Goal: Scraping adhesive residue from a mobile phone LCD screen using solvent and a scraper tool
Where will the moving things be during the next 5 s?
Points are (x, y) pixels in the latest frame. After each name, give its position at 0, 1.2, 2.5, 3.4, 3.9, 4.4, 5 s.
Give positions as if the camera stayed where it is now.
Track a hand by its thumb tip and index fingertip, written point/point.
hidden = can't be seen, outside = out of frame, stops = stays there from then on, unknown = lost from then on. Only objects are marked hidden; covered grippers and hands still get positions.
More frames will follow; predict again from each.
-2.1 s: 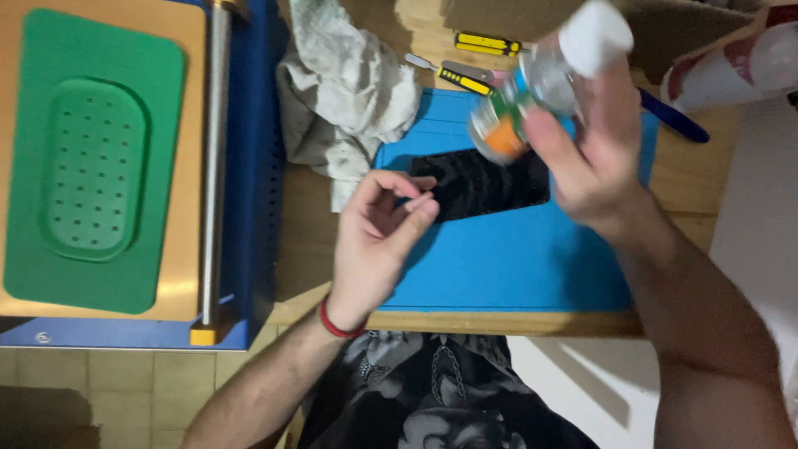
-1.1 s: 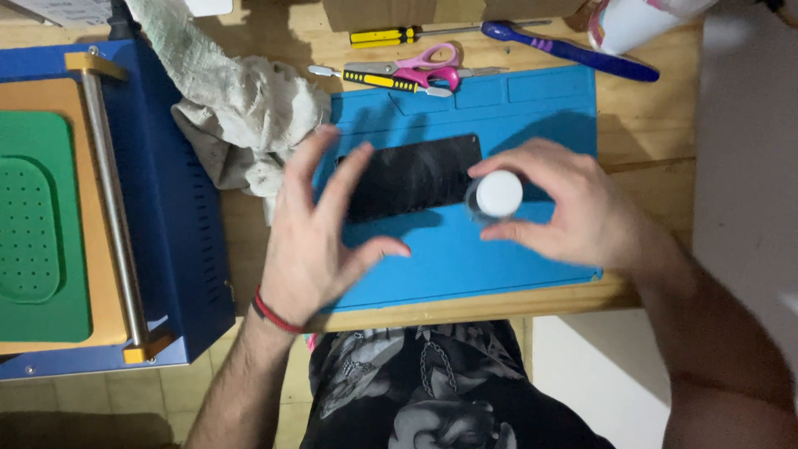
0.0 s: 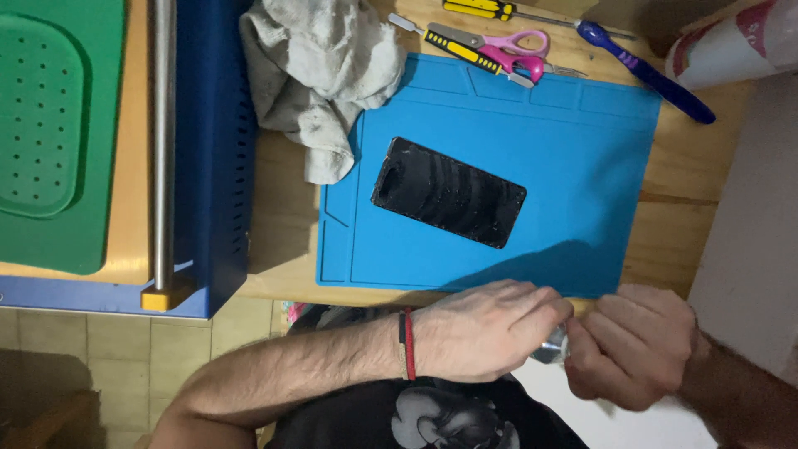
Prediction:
clear solvent bottle with green and orange label: (550, 344) (473, 273) (526, 245) (419, 174) (496, 199) (484, 188) (463, 174)
white bottle cap: hidden (514, 274) (577, 195) stops
left hand: (530, 336)/(560, 318) (468, 283)/(492, 254) (449, 330)/(446, 284) (408, 296)/(385, 292) (413, 294)/(389, 288) stops
right hand: (574, 357)/(583, 335) (525, 338)/(543, 261) (520, 263)/(555, 233) (508, 180)/(454, 181) (555, 201)/(533, 203) (528, 198)/(496, 198) (488, 178)/(465, 184)

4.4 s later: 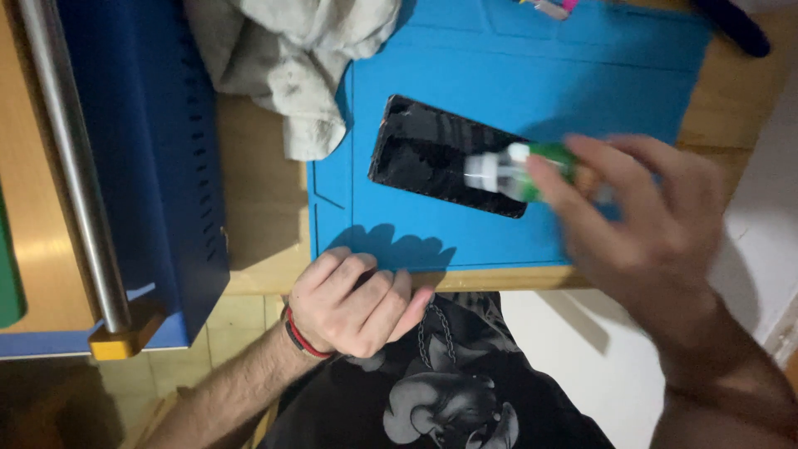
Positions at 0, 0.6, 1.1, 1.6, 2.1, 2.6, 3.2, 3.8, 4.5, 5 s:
clear solvent bottle with green and orange label: (539, 172) (507, 156) (513, 152) (619, 173) (711, 54) (701, 53) stops
black phone LCD screen: (451, 156) (451, 156) (451, 156) (451, 156) (479, 156) (484, 153) (484, 152) (482, 148) stops
left hand: (433, 288)/(402, 282) (432, 289)/(405, 277) (434, 289)/(406, 278) (435, 284)/(409, 275) (455, 268)/(403, 195) (417, 227)/(392, 180) (419, 216)/(375, 98) (442, 226)/(373, 102) (439, 227)/(377, 99) (443, 227)/(381, 102)
right hand: (562, 164)/(525, 166) (516, 142)/(488, 150) (539, 143)/(504, 149) (611, 183)/(649, 146) (670, 78)/(726, 28) unknown

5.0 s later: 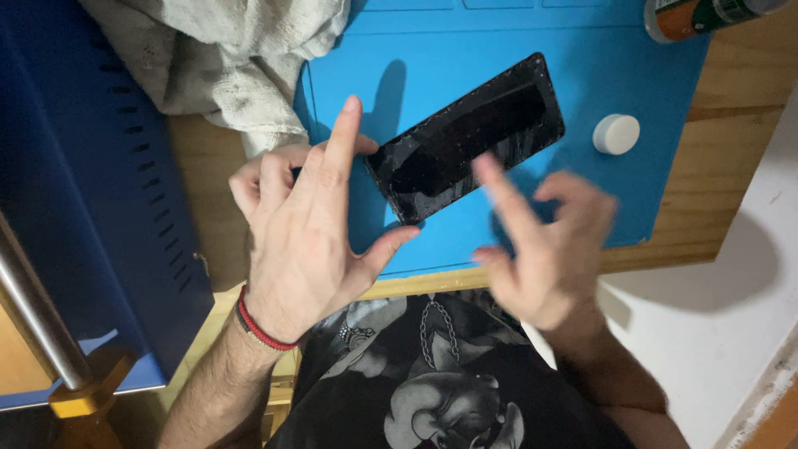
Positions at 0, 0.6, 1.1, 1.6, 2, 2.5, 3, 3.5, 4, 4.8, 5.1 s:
left hand: (428, 233)/(341, 109) (432, 236)/(342, 108) (427, 234)/(339, 106) (426, 233)/(338, 105) (426, 231)/(340, 101) (428, 233)/(342, 103) (432, 238)/(346, 106) (428, 239)/(350, 110) (420, 231)/(342, 107) (417, 227)/(345, 109) (413, 225)/(345, 105)
right hand: (470, 245)/(486, 167) (492, 213)/(533, 131) (504, 202)/(564, 157) (492, 230)/(521, 188) (497, 251)/(531, 224) (481, 272)/(521, 239) (456, 257)/(492, 225) (430, 316)/(469, 264) (402, 287)/(432, 200) (395, 266)/(437, 172) (431, 256)/(480, 151)

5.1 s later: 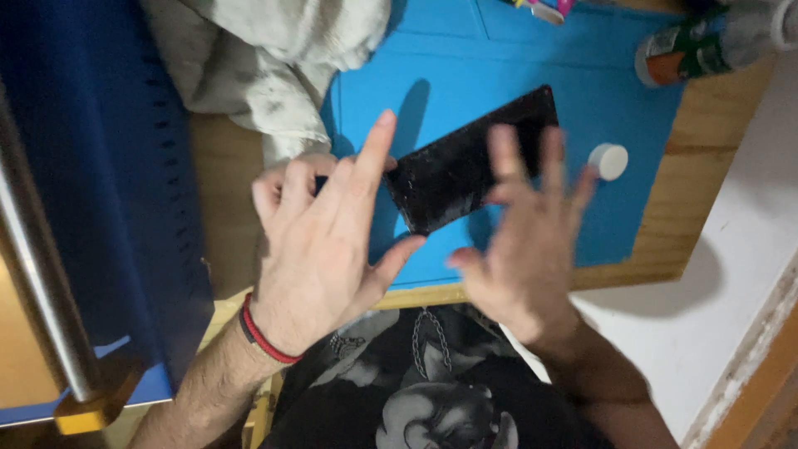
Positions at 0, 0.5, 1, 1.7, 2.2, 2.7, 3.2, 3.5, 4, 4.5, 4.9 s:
right hand: (450, 271)/(492, 174) (449, 240)/(482, 182) (425, 286)/(458, 228) (475, 270)/(532, 180) (533, 239)/(566, 163) (511, 235)/(539, 172) (459, 287)/(491, 204) (449, 286)/(488, 219) (454, 322)/(476, 258) (445, 336)/(462, 263) (420, 340)/(445, 245)

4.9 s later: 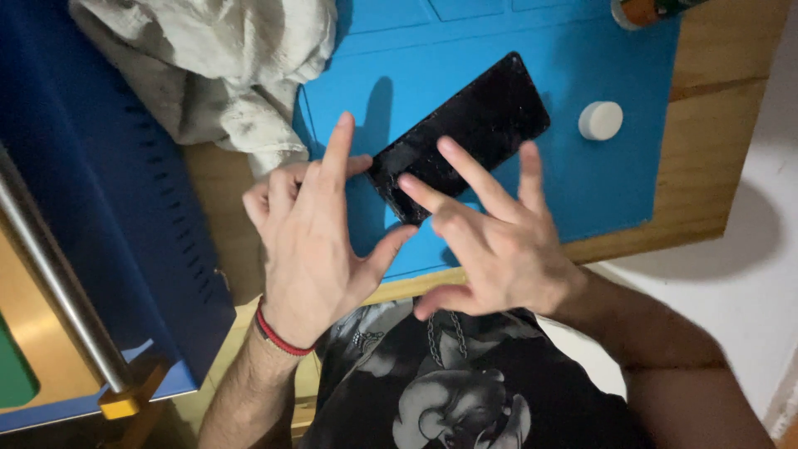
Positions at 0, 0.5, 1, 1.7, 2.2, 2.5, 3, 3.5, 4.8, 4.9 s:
right hand: (410, 320)/(434, 227) (399, 321)/(421, 219) (392, 327)/(412, 210) (400, 341)/(417, 227) (396, 347)/(406, 216) (393, 354)/(424, 237) (395, 344)/(445, 249) (429, 266)/(469, 162) (487, 240)/(517, 228) (528, 191)/(549, 189)

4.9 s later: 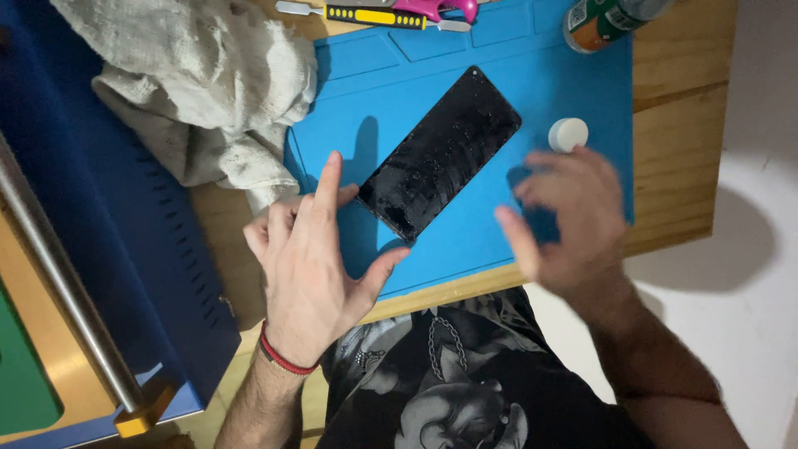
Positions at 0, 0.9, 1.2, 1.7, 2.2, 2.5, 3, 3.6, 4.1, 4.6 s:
clear solvent bottle with green and orange label: (616, 16) (541, 194) (514, 182) (491, 177) (613, 93) (650, 15) (634, 29) stops
left hand: (412, 252)/(330, 157) (384, 241)/(356, 206) (345, 227)/(327, 208) (345, 228)/(328, 209) (347, 228)/(333, 209) (352, 226)/(335, 204) (404, 246)/(362, 177) stops
right hand: (502, 208)/(520, 204) (514, 219)/(543, 158) (515, 183)/(513, 158) (528, 175)/(489, 155) (571, 120)/(626, 61) (607, 36)/outside (441, 253)/(454, 151) (450, 252)/(460, 167) (455, 289)/(441, 202) (459, 238)/(479, 142)

